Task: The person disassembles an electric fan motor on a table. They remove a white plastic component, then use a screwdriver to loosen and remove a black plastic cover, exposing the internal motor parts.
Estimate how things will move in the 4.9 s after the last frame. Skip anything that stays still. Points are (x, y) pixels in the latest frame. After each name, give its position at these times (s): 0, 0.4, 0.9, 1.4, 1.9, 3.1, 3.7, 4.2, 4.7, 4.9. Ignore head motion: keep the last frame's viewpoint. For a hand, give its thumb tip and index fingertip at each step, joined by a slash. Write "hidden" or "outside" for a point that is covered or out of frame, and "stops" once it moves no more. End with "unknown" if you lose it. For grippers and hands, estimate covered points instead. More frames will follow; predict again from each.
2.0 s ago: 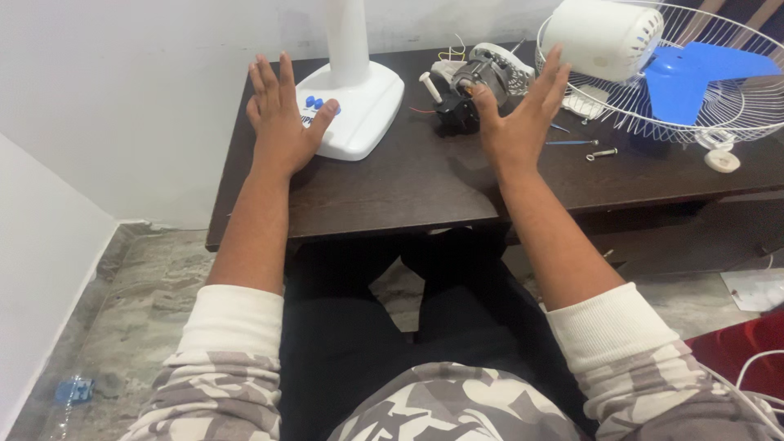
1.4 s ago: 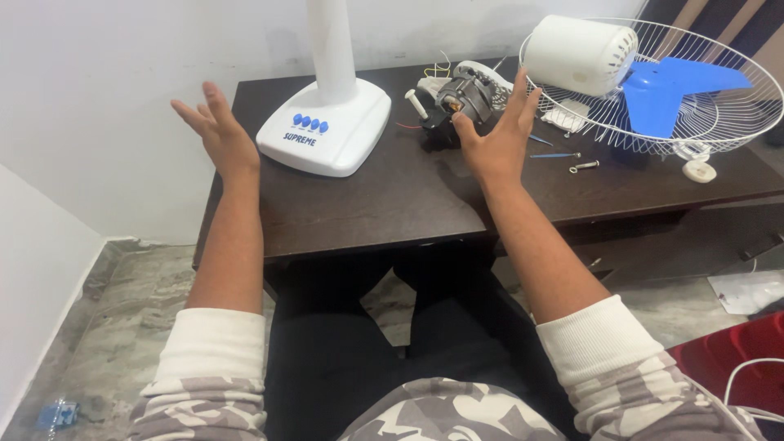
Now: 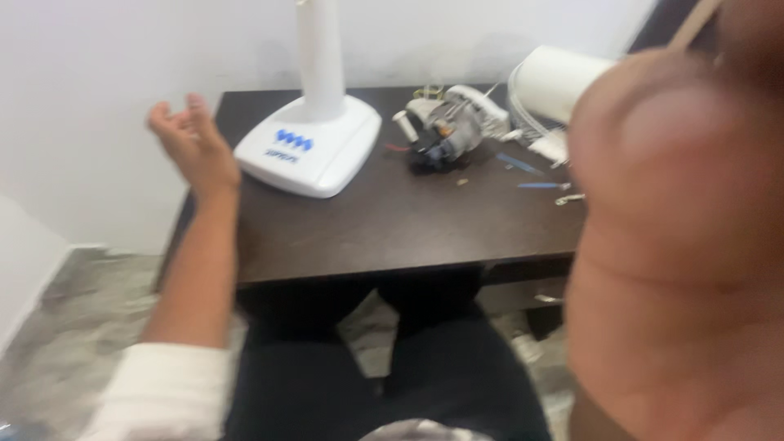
left hand: (189, 103)/(164, 106) (170, 92)/(143, 93) (195, 96)/(166, 100) (267, 129)/(232, 117) (288, 134)/(246, 115) (303, 152)/(290, 132) (300, 153)/(285, 138) (306, 152)/(284, 124) (304, 152)/(274, 124) (302, 156)/(272, 127)
right hand: (474, 132)/outside (492, 144)/(536, 57) (574, 91)/outside (391, 192)/(392, 177) (403, 182)/(404, 181) (412, 192)/(404, 185) (436, 171)/(435, 161) (433, 175)/(473, 125) (445, 154)/(499, 103) (423, 152)/(484, 79)

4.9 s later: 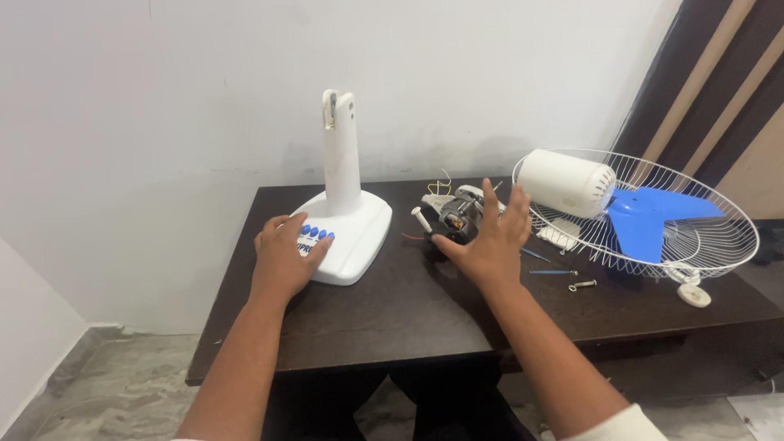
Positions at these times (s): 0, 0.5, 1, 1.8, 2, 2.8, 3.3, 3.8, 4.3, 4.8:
metal fan motor with wires: (458, 217) (453, 215) (451, 220) (403, 215) (409, 211) (419, 222) (419, 227) (425, 233) (432, 230) (432, 229)
round white perforated plastic plate: (475, 196) (479, 187) (473, 193) (421, 186) (429, 184) (478, 187) (466, 210) stops
black plastic cover with white knob: (430, 230) (430, 225) (432, 233) (379, 244) (379, 240) (390, 246) (384, 244) (394, 250) (410, 252) (410, 244)
left hand: (328, 243)/(303, 217) (389, 242)/(374, 213) (437, 240)/(410, 225) (417, 234)/(396, 197) (422, 236)/(400, 192) (431, 242)/(411, 203) (426, 237)/(407, 211) (426, 240)/(419, 219) (432, 244)/(402, 213) (430, 244)/(404, 218)
right hand: (437, 240)/(488, 181) (429, 245)/(465, 194) (432, 243)/(470, 200) (410, 266)/(431, 210) (444, 234)/(451, 200) (485, 214)/(510, 196) (486, 214)/(497, 202) (431, 235)/(444, 198) (437, 230)/(446, 210) (437, 225)/(448, 209)

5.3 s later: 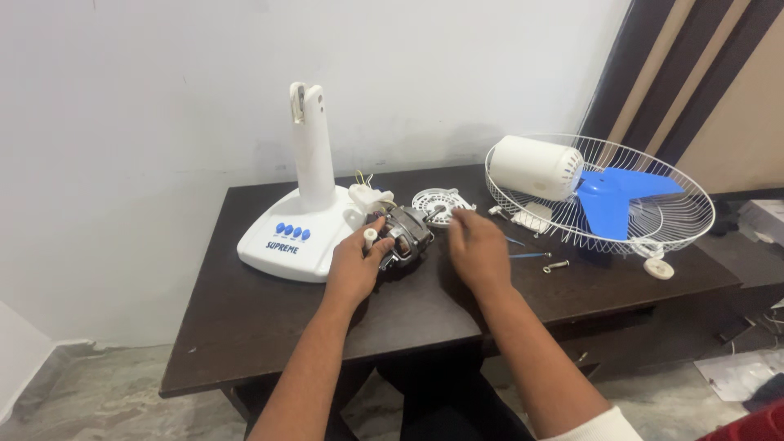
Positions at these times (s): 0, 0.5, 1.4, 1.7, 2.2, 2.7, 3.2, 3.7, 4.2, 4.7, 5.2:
metal fan motor with wires: (399, 233) (408, 234) (410, 229) (417, 240) (419, 238) (414, 237) (407, 235) (408, 241) (408, 240) stops
thin blue screwdriver: (514, 241) (503, 236) (490, 223) (443, 250) (409, 271) (398, 278) (395, 282) (393, 283) (395, 289) (409, 290) (412, 291)
black plastic cover with white knob: (371, 241) (376, 245) (384, 241) (390, 251) (394, 259) (392, 262) (385, 255) (390, 259) (393, 264) (401, 273) (407, 271)
left hand: (391, 241)/(381, 221) (394, 243)/(386, 218) (386, 243)/(393, 212) (387, 258)/(402, 221) (389, 272)/(401, 231) (387, 288)/(395, 232) (382, 281)/(386, 231) (374, 281)/(393, 249) (378, 284)/(400, 256) (381, 290)/(408, 262) (394, 289)/(408, 261)
right hand: (453, 219)/(455, 210) (520, 241)/(516, 235) (497, 235)/(495, 242) (457, 256)/(455, 250) (419, 283)/(419, 273) (412, 286)/(412, 277) (411, 288)/(410, 279) (412, 285)/(412, 278) (411, 281)/(416, 280) (423, 297)/(423, 286) (421, 292)/(423, 290)

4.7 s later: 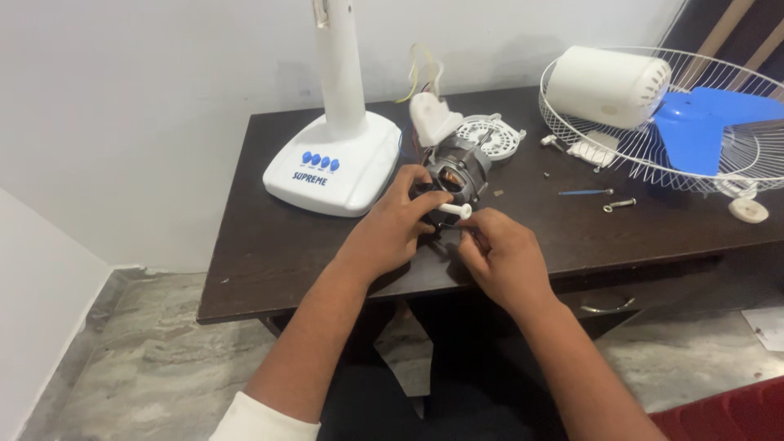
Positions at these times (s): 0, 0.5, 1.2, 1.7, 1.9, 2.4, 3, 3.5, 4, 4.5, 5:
thin blue screwdriver: (456, 227) (457, 228) (466, 225) (465, 216) (470, 226) (468, 229) (472, 230) (474, 229) (469, 226) stops
black plastic cover with white knob: (442, 209) (449, 208) (448, 200) (449, 193) (451, 202) stops
left hand: (418, 227)/(450, 197) (433, 227)/(451, 196) (434, 221)/(449, 190) (437, 219)/(444, 180) (446, 228)/(441, 183) stops
right hand: (466, 237)/(466, 224) (464, 231)/(466, 229) (469, 232)/(474, 239) (477, 219)/(471, 211) (487, 217)/(477, 223) (482, 229)/(482, 237) (484, 225)/(479, 227) (485, 244)/(482, 226) (489, 237)/(477, 225) (478, 248)/(475, 234) (478, 237)/(475, 223)

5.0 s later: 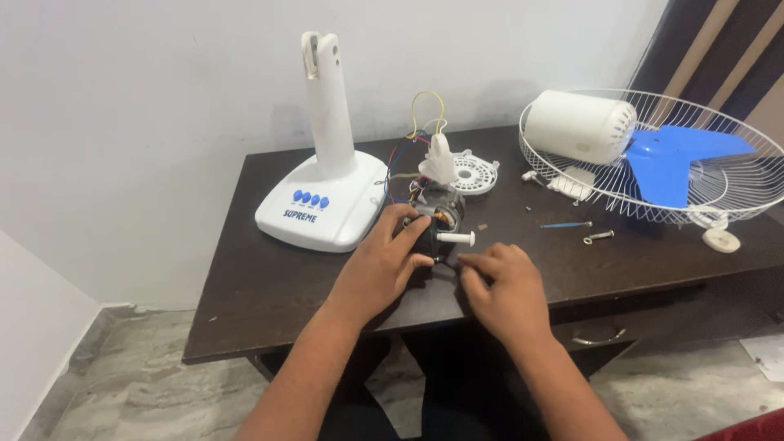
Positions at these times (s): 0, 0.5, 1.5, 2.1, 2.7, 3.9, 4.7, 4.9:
thin blue screwdriver: (454, 261) (450, 267) (449, 268) (444, 273) (439, 279) hidden hidden hidden
black plastic cover with white knob: (437, 238) (441, 242) (442, 241) (442, 242) (441, 239) (441, 249) (445, 251) (448, 249)
right hand: (466, 269)/(462, 256) (444, 272)/(448, 264) (444, 268)/(450, 256) (444, 268)/(448, 261) (446, 265)/(452, 259) (448, 269)/(452, 267) stops

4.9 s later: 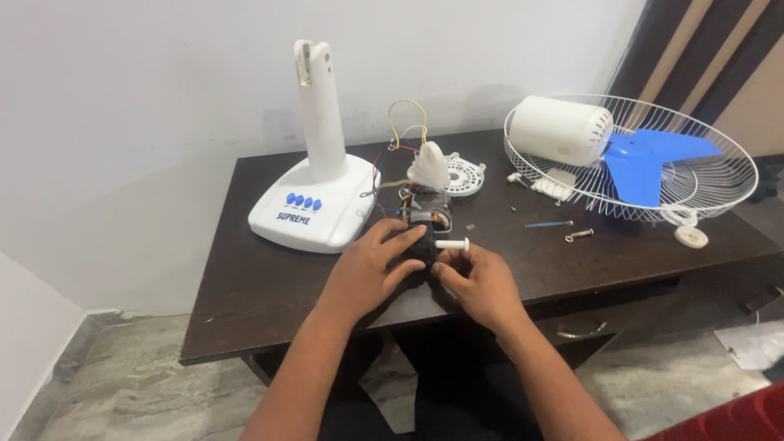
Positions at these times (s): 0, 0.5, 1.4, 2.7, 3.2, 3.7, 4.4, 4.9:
metal fan motor with wires: (428, 213) (429, 217) (430, 214) (387, 240) (362, 271) (399, 233) (427, 202) (420, 234)
black plastic cover with white knob: (435, 245) (436, 248) (436, 246) (392, 289) (404, 286) (420, 282) (441, 245) (527, 213)
left hand: (422, 268)/(422, 228) (422, 268)/(422, 227) (418, 270)/(420, 230) (363, 304)/(364, 275) (339, 307)/(333, 289) (394, 311)/(389, 262) (421, 265)/(421, 223) (411, 283)/(404, 249)
right hand: (437, 269)/(441, 265) (439, 270)/(440, 265) (514, 221)/(511, 211) (560, 231)/(586, 190) (573, 235)/(595, 173) (535, 265)/(537, 223) (473, 250)/(470, 238) (536, 232)/(544, 226)

